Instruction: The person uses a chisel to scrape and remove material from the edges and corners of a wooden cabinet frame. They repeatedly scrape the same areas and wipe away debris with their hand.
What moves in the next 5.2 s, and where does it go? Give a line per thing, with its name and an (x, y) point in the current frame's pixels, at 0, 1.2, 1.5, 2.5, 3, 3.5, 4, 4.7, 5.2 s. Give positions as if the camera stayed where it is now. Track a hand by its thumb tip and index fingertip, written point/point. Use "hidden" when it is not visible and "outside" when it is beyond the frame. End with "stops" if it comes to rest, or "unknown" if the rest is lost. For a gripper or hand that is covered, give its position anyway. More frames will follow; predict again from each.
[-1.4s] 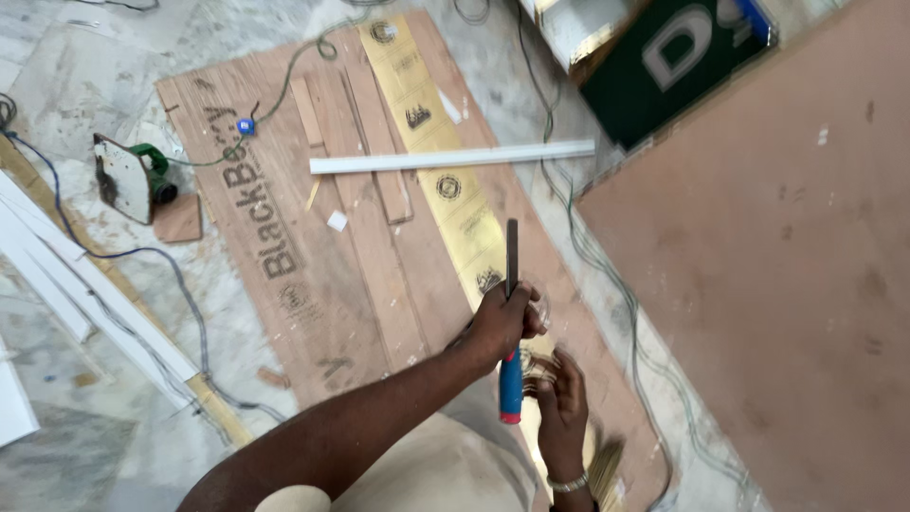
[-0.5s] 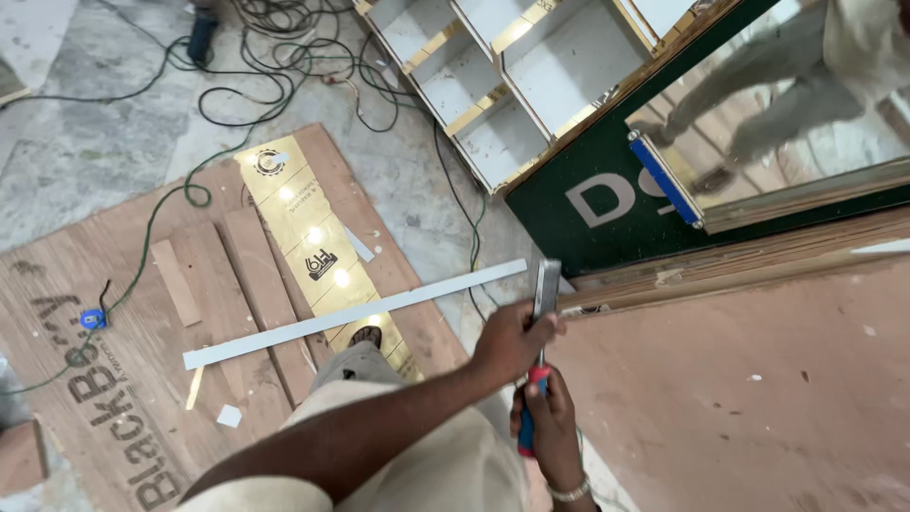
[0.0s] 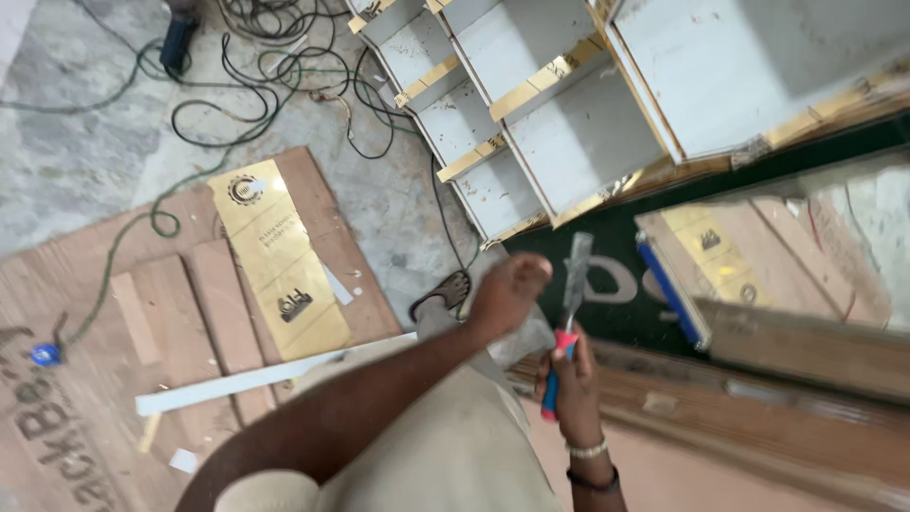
chisel with blue and red handle: (566, 327) (641, 170) (639, 157) (641, 151) (639, 151) (636, 152) stops
left hand: (548, 271)/(546, 268) (635, 106)/(637, 131) (650, 100)/(646, 120) (650, 99)/(648, 115) (653, 98)/(647, 116) (651, 94)/(643, 112) (648, 95)/(640, 116) (647, 96)/(640, 117) (649, 93)/(646, 107)
right hand: (558, 351)/(564, 323) (633, 166)/(630, 168) (631, 165)/(658, 149) (630, 167)/(634, 149) (625, 169)/(631, 152) (625, 169)/(632, 146) (619, 165)/(627, 147) (619, 164)/(628, 142) (621, 159)/(632, 137)

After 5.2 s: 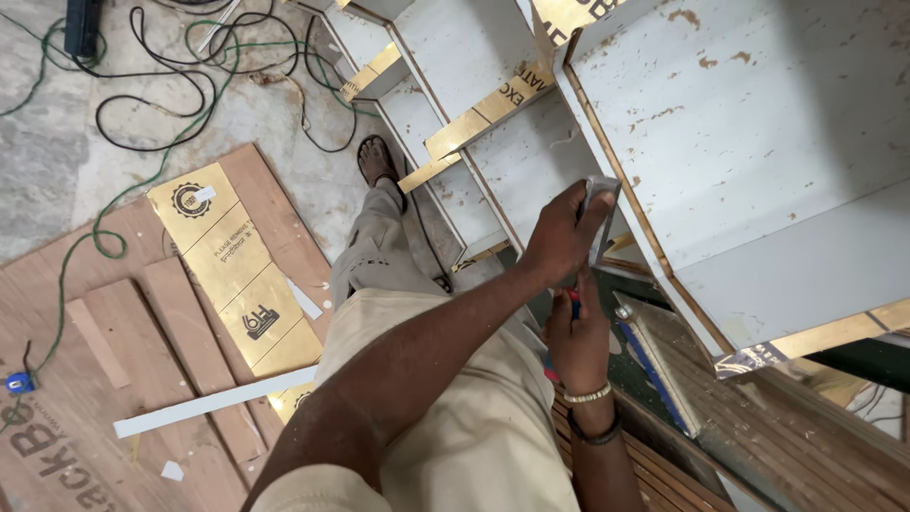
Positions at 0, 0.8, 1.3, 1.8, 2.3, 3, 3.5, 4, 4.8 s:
chisel with blue and red handle: (579, 279) (580, 276) (577, 277) (578, 277) (574, 275) (571, 269) stops
left hand: (608, 196)/(608, 203) (605, 194)/(604, 195) (601, 195)/(602, 191) (602, 194)/(603, 202) (599, 192)/(597, 198) (599, 188)/(593, 201) (595, 184)/(588, 194) (594, 181)/(583, 196) (591, 180)/(581, 199)
right hand: (561, 292)/(582, 252) (560, 293)/(579, 254) (556, 294)/(576, 255) (555, 292)/(577, 254) (552, 291)/(573, 251) (550, 285)/(572, 248) stops

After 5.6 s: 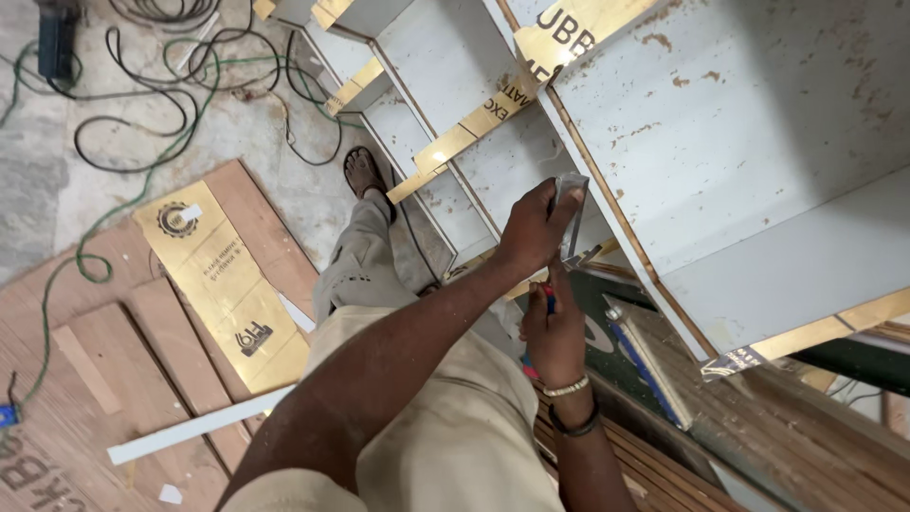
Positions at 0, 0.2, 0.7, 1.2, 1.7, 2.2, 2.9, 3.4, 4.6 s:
chisel with blue and red handle: (555, 273) (561, 266) (581, 332) (583, 328) (576, 278) (561, 273) (557, 266) stops
left hand: (577, 194)/(569, 206) (584, 180)/(570, 200) (577, 182)/(556, 177) (585, 171)/(581, 176) (590, 172)/(577, 181) (583, 195)/(575, 217) (580, 179)/(582, 206) (584, 177)/(586, 197) (584, 182)/(578, 207)
right hand: (539, 294)/(557, 253) (544, 280)/(564, 241) (567, 344)/(618, 304) (572, 328)/(564, 305) (593, 257)/(571, 263) (562, 243)/(548, 255) (565, 235)/(544, 231) stops

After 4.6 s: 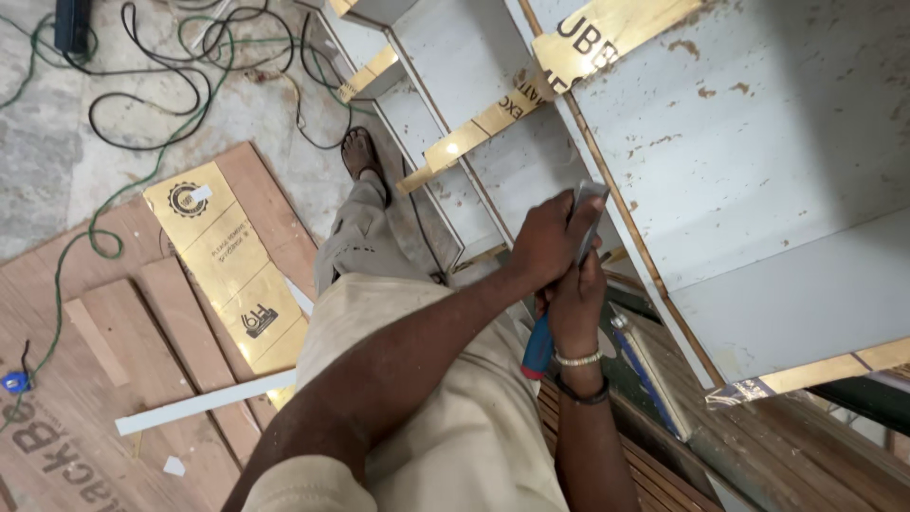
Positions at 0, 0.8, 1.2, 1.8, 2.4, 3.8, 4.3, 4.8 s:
chisel with blue and red handle: (563, 280) (562, 278) (561, 272) (556, 266) (554, 262) (583, 322) (583, 337) (593, 326)
left hand: (596, 200)/(588, 223) (594, 194)/(591, 202) (592, 188)/(589, 204) (586, 181)/(586, 196) (586, 180)/(580, 204) (610, 199)/(603, 193) (631, 194)/(634, 180) (628, 198)/(642, 188)
right hand: (572, 253)/(555, 249) (570, 245)/(551, 243) (569, 242)/(552, 248) (562, 236)/(546, 230) (562, 235)/(545, 235) (591, 304)/(576, 299) (603, 325)/(579, 323) (630, 315)/(601, 300)

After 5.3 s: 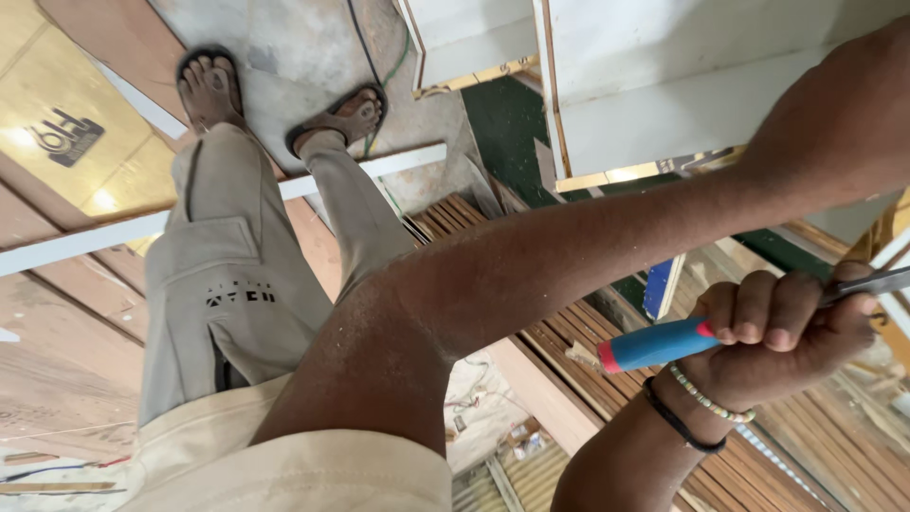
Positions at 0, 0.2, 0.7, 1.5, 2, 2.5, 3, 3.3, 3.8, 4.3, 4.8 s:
chisel with blue and red handle: (789, 310) (849, 321) outside (887, 249) (871, 233) (867, 241) (862, 238) (873, 230) (875, 241) (886, 233) (878, 232)
left hand: outside outside outside/(900, 207) outside outside outside outside outside outside outside outside
right hand: (872, 312)/(830, 288) (909, 319)/(853, 310) outside outside/(873, 174) (899, 210)/(838, 186) (909, 218)/(841, 198) (905, 205)/(854, 172) outside/(852, 165) outside/(849, 171) outside/(872, 152) outside/(878, 144)

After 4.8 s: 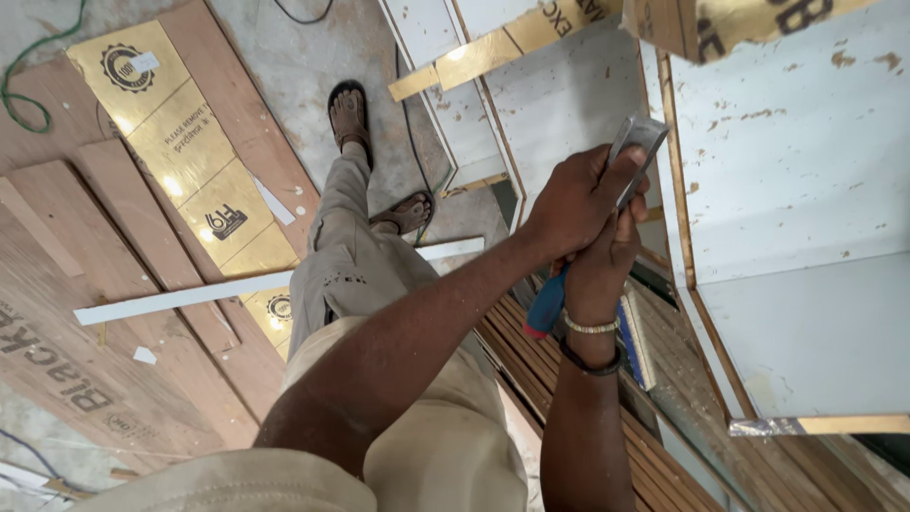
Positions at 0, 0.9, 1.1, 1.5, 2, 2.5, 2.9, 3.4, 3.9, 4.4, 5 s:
chisel with blue and red handle: (593, 226) (596, 211) (595, 213) (589, 209) (590, 204) (592, 200) (592, 200) (592, 197) (591, 196) (596, 346) (507, 311)
left hand: (640, 146)/(638, 184) (640, 131)/(639, 177) (641, 126)/(639, 170) (630, 126)/(631, 171) (637, 126)/(638, 169) (635, 114)/(635, 162) (635, 105)/(634, 154) (634, 100)/(635, 144) (641, 93)/(639, 142) (687, 152)/(645, 127) (639, 191)/(623, 179)
right hand: (620, 201)/(601, 181) (619, 192)/(591, 183) (622, 186)/(596, 168) (614, 183)/(582, 180) (618, 182)/(582, 185) (615, 175)/(594, 157) (617, 172)/(600, 151) (621, 161)/(590, 147) (615, 157)/(579, 176) (623, 316)/(592, 312) (556, 309)/(532, 284)

